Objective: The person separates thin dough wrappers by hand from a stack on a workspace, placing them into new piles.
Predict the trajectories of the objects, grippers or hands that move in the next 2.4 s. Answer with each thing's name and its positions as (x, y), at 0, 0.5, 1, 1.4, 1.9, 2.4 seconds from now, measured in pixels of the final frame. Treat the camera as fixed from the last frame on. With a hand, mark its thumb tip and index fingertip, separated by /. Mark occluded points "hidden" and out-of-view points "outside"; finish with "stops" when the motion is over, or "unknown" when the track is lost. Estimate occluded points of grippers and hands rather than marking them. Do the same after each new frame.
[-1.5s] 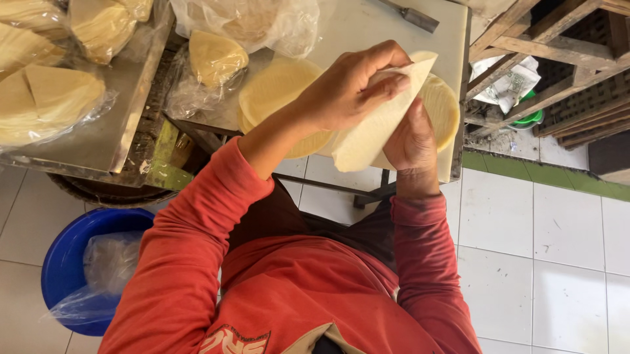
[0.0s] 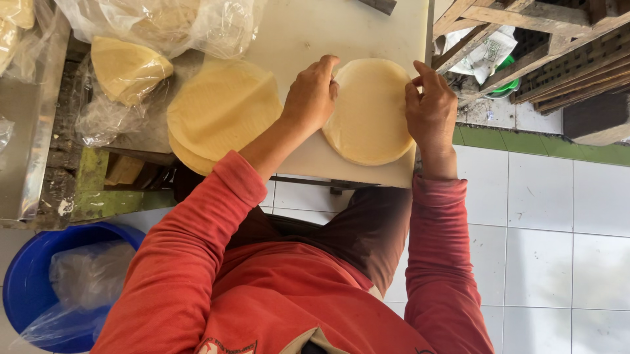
thin round dough wrapper: (370, 110) (371, 111) (371, 107) (359, 102) stops
thin round dough wrapper: (224, 110) (224, 110) (224, 110) (224, 110) (224, 110) (204, 93)
left hand: (334, 85)/(335, 62) (332, 99)/(329, 62) (329, 96)/(331, 64) (362, 136)/(357, 91) (287, 158)/(261, 113) (254, 166)/(226, 115)
right hand: (410, 84)/(417, 63) (407, 101)/(429, 68) (409, 109)/(429, 75) (383, 112)/(402, 86) (324, 96)/(332, 82) (218, 59)/(228, 59)

